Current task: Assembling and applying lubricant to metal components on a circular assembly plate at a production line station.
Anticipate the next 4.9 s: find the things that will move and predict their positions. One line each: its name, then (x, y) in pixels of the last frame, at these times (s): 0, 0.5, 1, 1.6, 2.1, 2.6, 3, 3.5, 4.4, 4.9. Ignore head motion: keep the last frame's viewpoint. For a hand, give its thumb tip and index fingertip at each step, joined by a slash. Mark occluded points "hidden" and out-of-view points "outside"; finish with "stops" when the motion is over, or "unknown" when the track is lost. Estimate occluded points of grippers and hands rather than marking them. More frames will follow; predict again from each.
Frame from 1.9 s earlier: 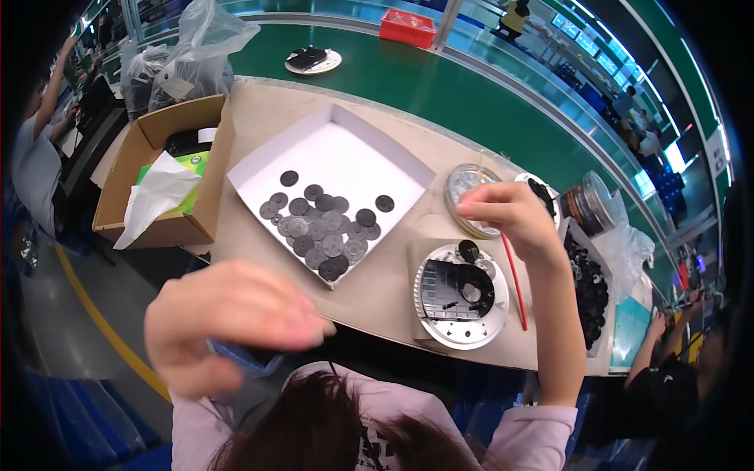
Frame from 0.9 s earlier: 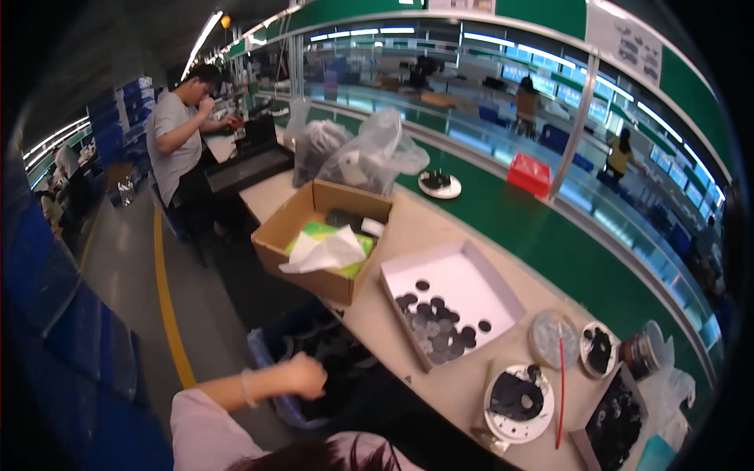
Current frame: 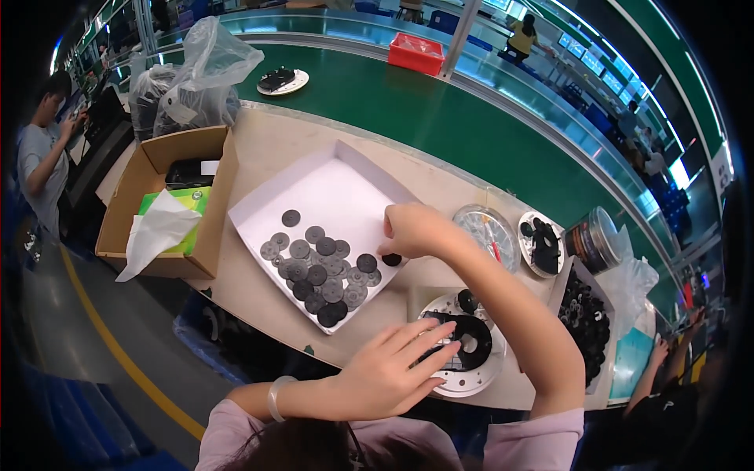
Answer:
dark gray plastic gear disc: (391, 258) (428, 216) (489, 319) (484, 322) (484, 322) (488, 323) (481, 326) stops
left hand: (434, 381)/(455, 346) (456, 374)/(481, 335) (469, 376)/(487, 331) (460, 373)/(487, 334) (463, 371)/(481, 333) (465, 370)/(485, 334) (460, 375)/(483, 337) (461, 374)/(485, 334) (466, 373)/(480, 332) (465, 377)/(466, 325)
right hand: (389, 255)/(393, 237) (437, 231)/(440, 223) (496, 322)/(498, 315) (489, 322)/(489, 321) (484, 322)/(489, 325) (483, 320)/(489, 328) (481, 329)/(486, 335) (480, 322)/(482, 335) (482, 327)/(484, 337) (487, 327)/(489, 335)

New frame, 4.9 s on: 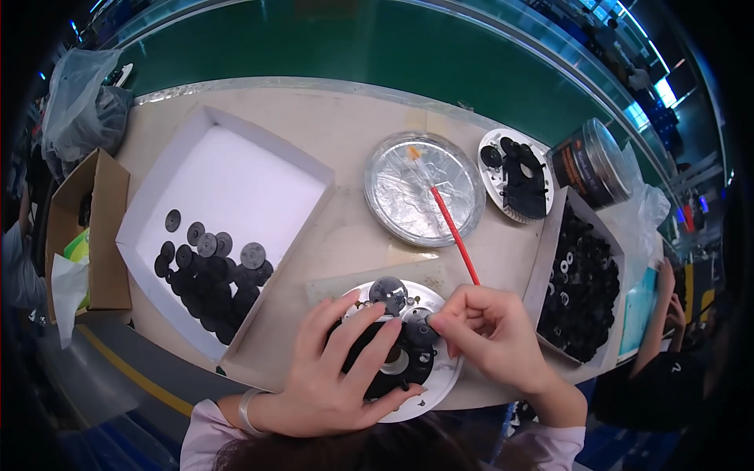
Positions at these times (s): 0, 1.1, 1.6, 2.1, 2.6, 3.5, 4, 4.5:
small black plastic gear: hidden hidden hidden hidden hidden hidden (554, 323) (433, 344)
left hand: (408, 386)/(394, 326) (410, 385)/(427, 345) (402, 382)/(429, 346) (406, 377)/(421, 346) (403, 384)/(422, 341) (392, 367)/(408, 334) (392, 378)/(399, 354) (395, 381)/(411, 358)
right hand: (431, 322)/(436, 330) (433, 317)/(442, 333) (434, 317)/(440, 335) (434, 321)/(438, 328) (433, 326)/(440, 340) (589, 283)/(595, 276) (563, 302)/(561, 304) (440, 338)/(443, 347)

